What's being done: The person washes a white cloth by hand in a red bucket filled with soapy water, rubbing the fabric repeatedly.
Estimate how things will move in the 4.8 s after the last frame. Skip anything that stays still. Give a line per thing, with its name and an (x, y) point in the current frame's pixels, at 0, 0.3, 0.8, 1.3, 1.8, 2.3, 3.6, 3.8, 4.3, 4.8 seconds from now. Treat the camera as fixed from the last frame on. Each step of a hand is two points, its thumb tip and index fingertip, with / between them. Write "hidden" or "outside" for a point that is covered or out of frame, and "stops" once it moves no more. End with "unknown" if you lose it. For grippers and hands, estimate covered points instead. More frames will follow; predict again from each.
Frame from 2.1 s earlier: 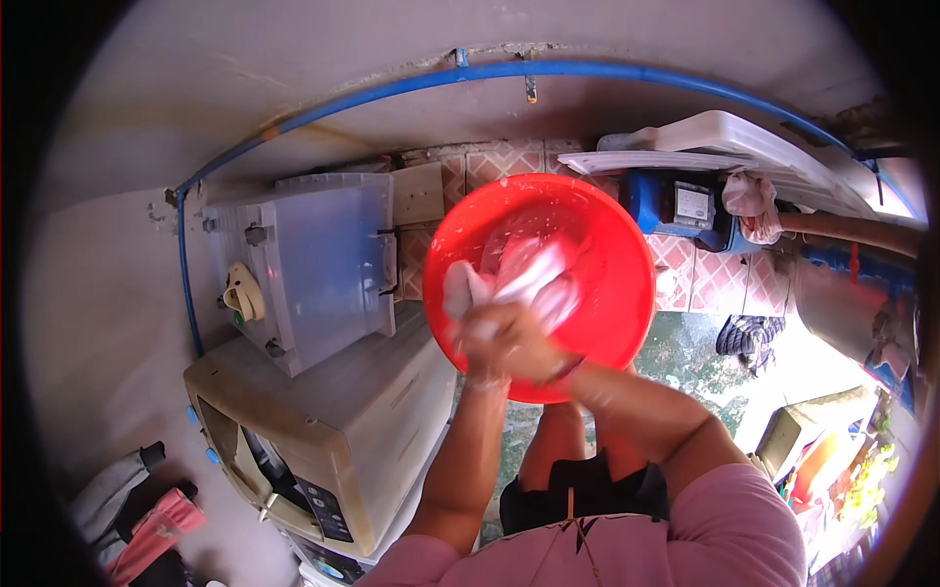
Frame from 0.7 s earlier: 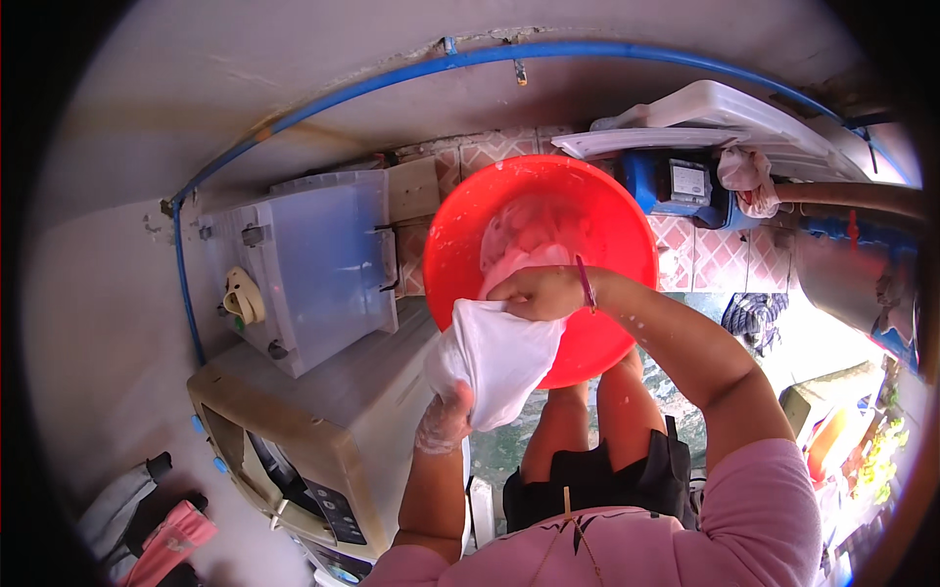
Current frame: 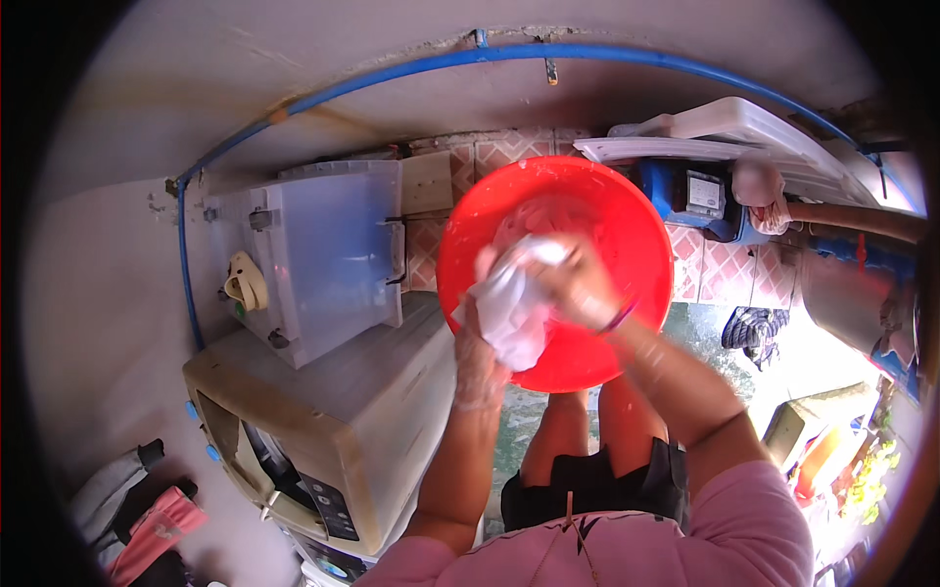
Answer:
white cloth: (517, 301) (541, 312) (544, 301) (550, 318) (519, 320) (511, 314) (552, 267) (559, 303) (532, 298) (549, 289)
left hand: (481, 302)/(493, 286) (530, 309)/(544, 302) (561, 335)/(551, 318) (497, 321)/(541, 301) (472, 331)/(504, 310) (468, 335)/(481, 313) (562, 337)/(579, 311) (527, 330)/(556, 309) (487, 315)/(494, 298) (528, 319)/(513, 323)
right hand: (521, 268)/(510, 270) (504, 290)/(512, 293) (487, 350)/(495, 344) (505, 260)/(510, 240) (525, 299)/(510, 291) (540, 284)/(533, 299) (531, 339)/(537, 334) (561, 233)/(577, 245) (589, 277)/(579, 275) (502, 390)/(503, 383)

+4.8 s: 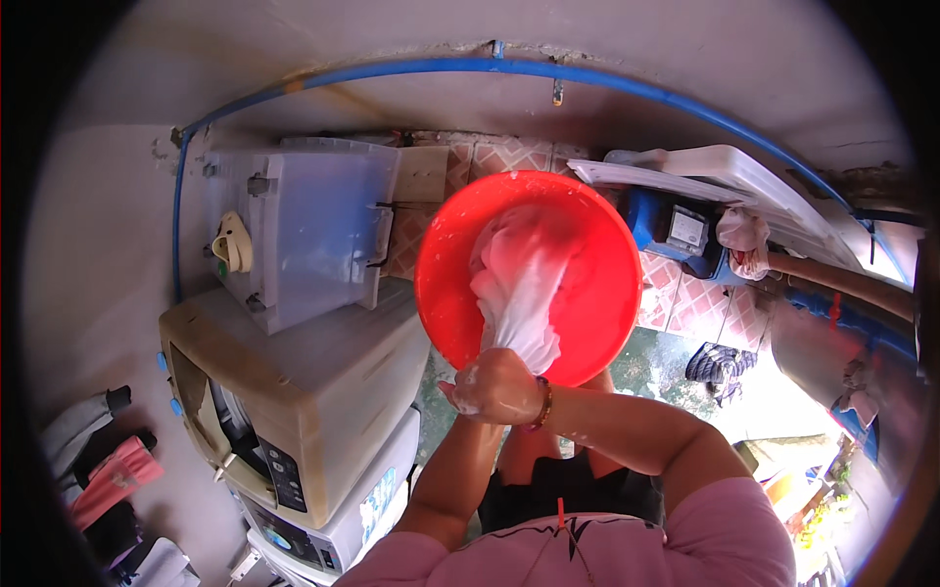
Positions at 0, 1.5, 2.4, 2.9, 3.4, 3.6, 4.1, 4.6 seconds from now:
white cloth: (521, 293) (516, 296) (535, 302) (503, 304) (517, 275) (529, 302) (516, 282) (496, 301)
left hand: (497, 319)/(483, 320) (509, 307)/(527, 297) (518, 324)/(535, 316) (470, 322)/(468, 303) (473, 308)/(485, 294) (507, 309)/(519, 298) (498, 324)/(510, 316) (451, 313)/(449, 298)
right hand: (461, 381)/(463, 375) (459, 384)/(445, 369) (503, 284)/(506, 286) (557, 218)/(560, 241) (474, 306)/(476, 310) (485, 274)/(497, 280) (470, 324)/(468, 317) (540, 306)/(541, 279)

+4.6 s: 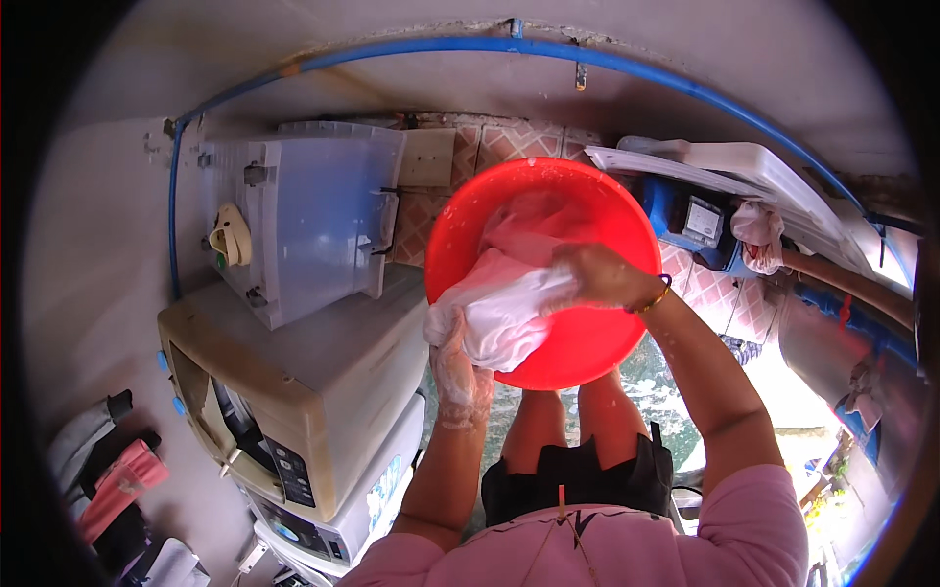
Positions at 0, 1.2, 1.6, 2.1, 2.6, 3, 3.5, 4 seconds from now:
white cloth: (507, 296) (548, 300) (528, 307) (512, 317) (511, 292) (521, 288) (538, 306) (515, 309)
left hand: (461, 311)/(458, 293) (522, 313)/(547, 311) (492, 314)/(511, 302) (495, 360)/(484, 325) (476, 341)/(463, 295) (476, 290)/(497, 265) (524, 313)/(542, 301) (501, 343)/(482, 306)
right hand: (553, 302)/(553, 273) (498, 297)/(501, 277) (554, 210)/(570, 219) (518, 309)/(501, 279) (547, 241)/(539, 236) (457, 339)/(453, 325) (504, 302)/(493, 274) (530, 210)/(545, 220)

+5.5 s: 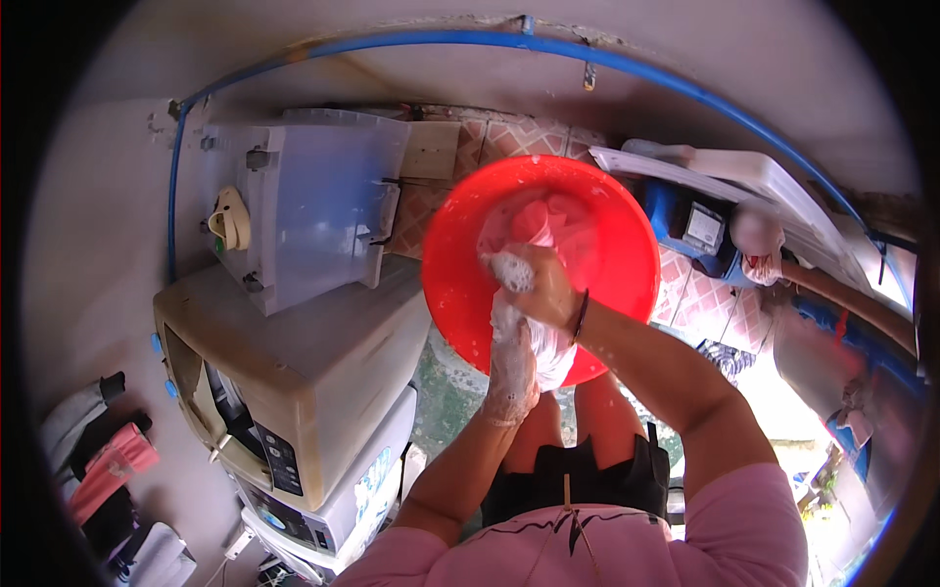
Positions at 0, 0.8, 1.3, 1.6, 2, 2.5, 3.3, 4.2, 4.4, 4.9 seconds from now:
white cloth: (535, 311) (493, 299) (528, 276) (528, 307) (524, 300) (497, 302) (521, 286) (521, 279) (522, 272) (519, 283)
left hand: (505, 306)/(523, 289) (445, 305)/(446, 286) (496, 300)/(498, 286) (499, 312)/(505, 298) (508, 305)/(527, 295) (450, 306)/(463, 290) (514, 320)/(508, 296) (509, 264)/(526, 222) (502, 264)/(514, 226) (485, 290)/(495, 255)
right hand: (494, 286)/(488, 269) (520, 270)/(522, 258) (480, 286)/(474, 270) (492, 298)/(483, 267) (496, 294)/(492, 260) (527, 244)/(536, 234) (480, 347)/(471, 322) (680, 285)/(679, 276) (654, 292)/(665, 299) (644, 286)/(657, 285)

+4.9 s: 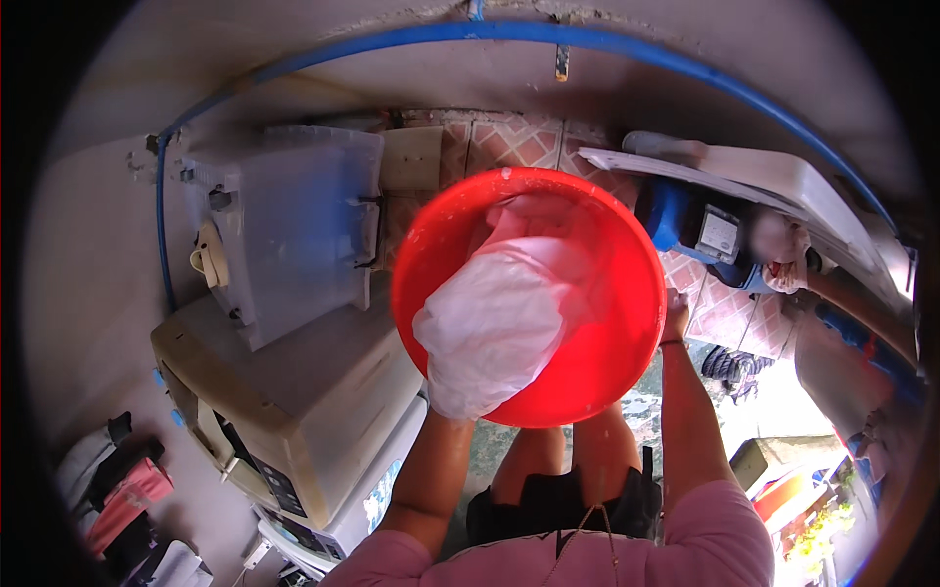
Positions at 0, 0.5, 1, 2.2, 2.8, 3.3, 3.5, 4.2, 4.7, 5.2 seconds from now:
white cloth: (496, 320) (456, 340) (458, 341) (478, 369) (485, 320) (459, 366) (487, 321) (490, 339) (504, 356) (425, 378)
small mesh soap pouch with red string: (674, 301) (489, 241) hidden (477, 313) (421, 361) (477, 326) (428, 391) (427, 394) (569, 329) (587, 312)
left hand: (457, 332)/(469, 288) (425, 353)/(440, 309) (432, 361)/(442, 327) (453, 338)/(484, 316) (466, 360)/(460, 347) (465, 373)/(457, 354) (478, 353)/(468, 333) (465, 374)/(448, 350) (513, 348)/(499, 317) (423, 388)/(394, 355)
right hand: (653, 293)/(668, 290) (511, 237)/(510, 229) (559, 214)/(552, 218) (474, 292)/(477, 274) (435, 335)/(431, 320) (464, 324)/(459, 311) (451, 356)/(442, 334) (460, 380)/(456, 349) (514, 339)/(522, 312) (551, 302)/(547, 295)

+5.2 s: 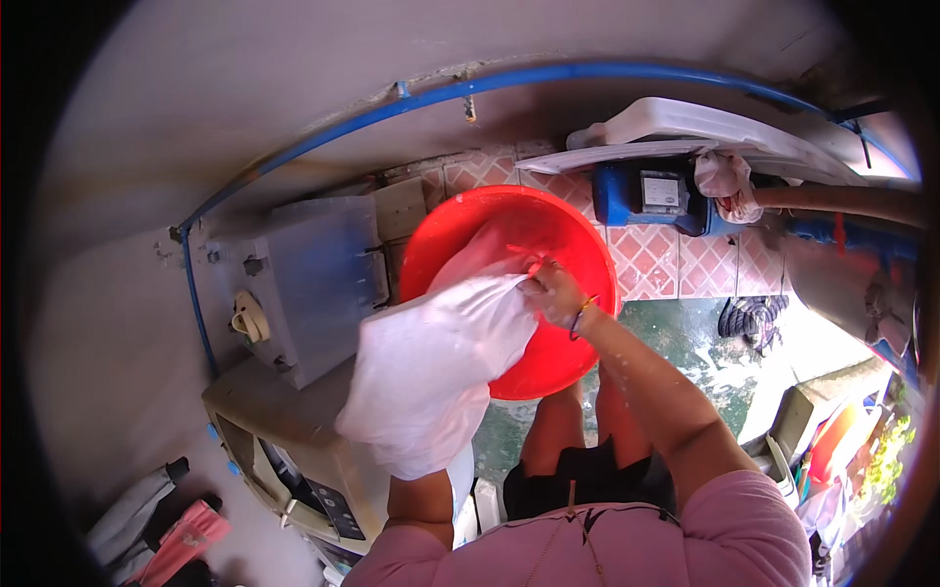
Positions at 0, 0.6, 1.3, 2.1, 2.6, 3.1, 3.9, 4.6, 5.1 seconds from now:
white cloth: (438, 360) (486, 310) (486, 328) (481, 326) (489, 348) (510, 304) (478, 331) (494, 317) (474, 334)
small mesh soap pouch with red string: (538, 273) (442, 385) (509, 363) hidden hidden hidden hidden (632, 277) (632, 277)
left hand: (434, 363)/(408, 340) (484, 350)/(458, 329) (522, 347)/(499, 313) (506, 335)/(481, 292) (441, 399)/(459, 374) (488, 320)/(518, 294) (459, 362)/(447, 343) (507, 319)/(521, 309) (475, 352)/(507, 335)
right hand: (528, 285)/(525, 281) (444, 371)/(431, 347) (535, 366)/(527, 348) (613, 252)/(598, 240) (569, 227)/(554, 224) (582, 237)/(546, 249) (535, 302)/(535, 296) (477, 333)/(475, 331) (450, 423)/(448, 422)

